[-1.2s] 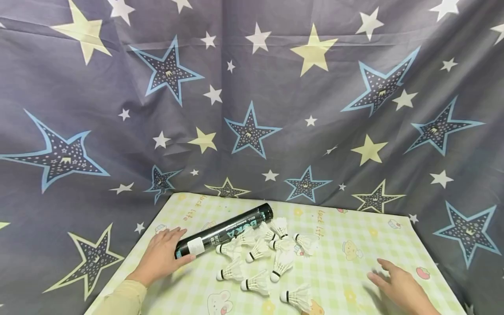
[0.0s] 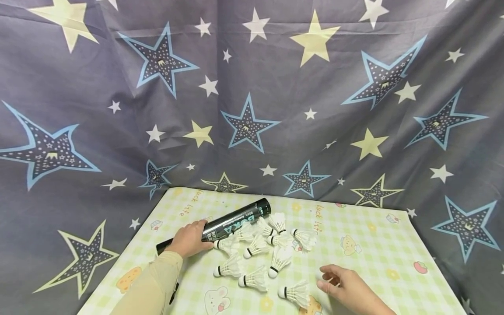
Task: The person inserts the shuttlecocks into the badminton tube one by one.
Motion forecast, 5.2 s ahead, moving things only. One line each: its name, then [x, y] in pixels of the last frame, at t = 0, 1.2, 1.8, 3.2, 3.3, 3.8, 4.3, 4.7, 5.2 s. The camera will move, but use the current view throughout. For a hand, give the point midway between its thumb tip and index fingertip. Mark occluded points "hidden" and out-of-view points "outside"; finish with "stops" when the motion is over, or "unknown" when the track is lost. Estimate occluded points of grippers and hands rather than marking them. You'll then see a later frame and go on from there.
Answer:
black badminton tube: [217, 228] [215, 219] [221, 222] [241, 230] [240, 230] [230, 230] [227, 229] [225, 229] [219, 222]
white shuttlecock: [295, 293] [295, 294] [321, 227] hidden hidden hidden hidden hidden hidden
left hand: [204, 231] [200, 224] [203, 226] [220, 231] [219, 231] [211, 232] [208, 232] [207, 231] [202, 227]
right hand: [310, 274] [296, 287] [322, 231] [283, 240] [282, 241] [302, 227] [314, 232] [312, 238] [308, 243]

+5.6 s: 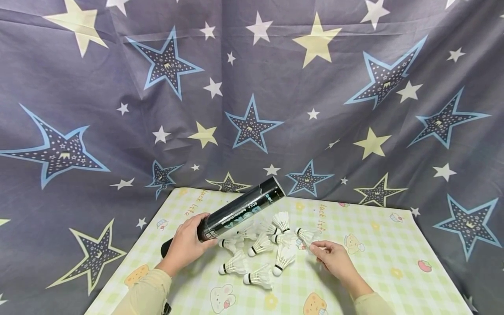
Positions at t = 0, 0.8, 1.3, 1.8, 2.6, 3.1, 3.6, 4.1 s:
black badminton tube: [224, 218] [226, 219] [225, 219] [225, 219] [232, 223] [238, 225] stops
white shuttlecock: [307, 237] [307, 237] [306, 237] [305, 238] [324, 212] [318, 204] [307, 207] [305, 203]
left hand: [208, 226] [208, 227] [208, 227] [208, 228] [214, 230] [219, 232] stops
right hand: [303, 243] [303, 237] [303, 238] [305, 238] [327, 212] [321, 205] [303, 214] [301, 211]

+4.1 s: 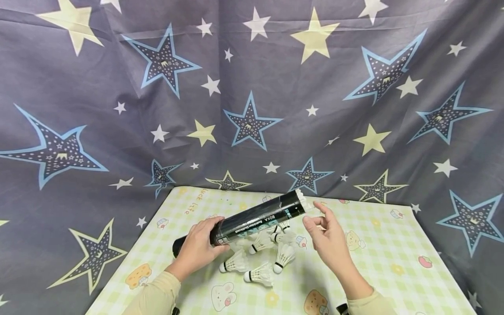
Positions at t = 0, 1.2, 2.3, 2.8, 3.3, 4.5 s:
black badminton tube: [240, 225] [244, 235] [236, 227] [235, 228] [240, 228] [246, 234]
white shuttlecock: [283, 257] [283, 257] [283, 258] [296, 257] [322, 211] [314, 221]
right hand: [300, 209] [287, 244] [282, 249] [296, 255] [322, 217] [295, 237]

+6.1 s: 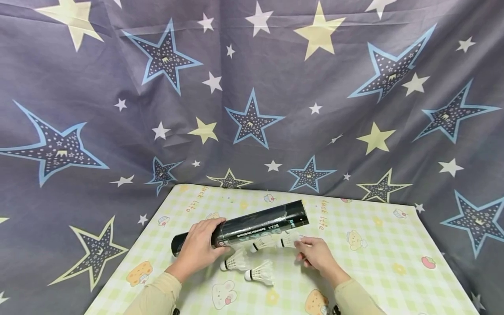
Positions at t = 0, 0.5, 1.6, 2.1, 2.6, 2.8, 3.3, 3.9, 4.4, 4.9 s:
black badminton tube: [241, 229] [243, 231] [244, 232] [247, 234] [248, 236] [248, 236] [248, 239] [231, 224] stops
white shuttlecock: [290, 242] [326, 213] [317, 217] [317, 223] [319, 227] [318, 227] hidden hidden hidden hidden
right hand: [288, 242] [325, 220] [311, 224] [299, 237] [297, 244] [297, 245] [295, 253] [297, 237] [266, 267] [261, 271]

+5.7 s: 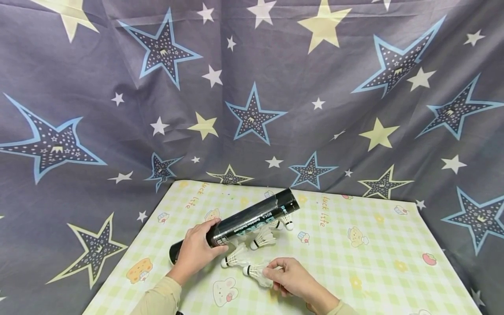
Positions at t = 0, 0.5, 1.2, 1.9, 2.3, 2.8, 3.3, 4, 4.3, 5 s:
black badminton tube: [236, 225] [236, 226] [237, 227] [237, 228] [239, 231] [240, 235] [247, 240] [250, 243] [251, 244] [237, 228]
white shuttlecock: [257, 273] [257, 274] [255, 275] [287, 256] [329, 220] [319, 221] [318, 227] hidden hidden hidden
left hand: [219, 232] [219, 232] [218, 233] [218, 234] [220, 235] [221, 239] [226, 241] [229, 244] [229, 244] [219, 234]
right hand: [257, 271] [255, 273] [256, 277] [289, 254] [331, 226] [320, 227] [313, 231] [300, 255] [298, 257] [295, 243]

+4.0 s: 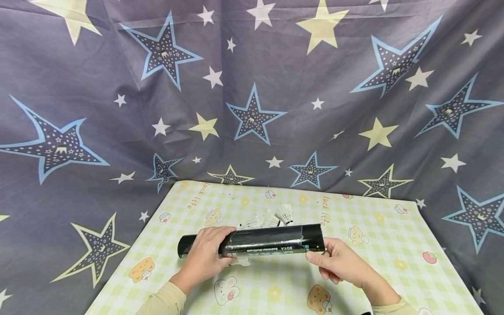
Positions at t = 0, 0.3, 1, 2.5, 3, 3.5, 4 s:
black badminton tube: [251, 242] [252, 243] [238, 227] [240, 228] [248, 234] [249, 235] [250, 238]
white shuttlecock: [264, 239] [264, 239] [264, 239] [310, 226] [317, 214] [317, 216] [319, 221]
left hand: [230, 243] [230, 243] [220, 234] [221, 233] [228, 238] stops
right hand: [301, 254] [298, 256] [295, 242] [312, 224] [317, 222] [316, 216] [313, 221]

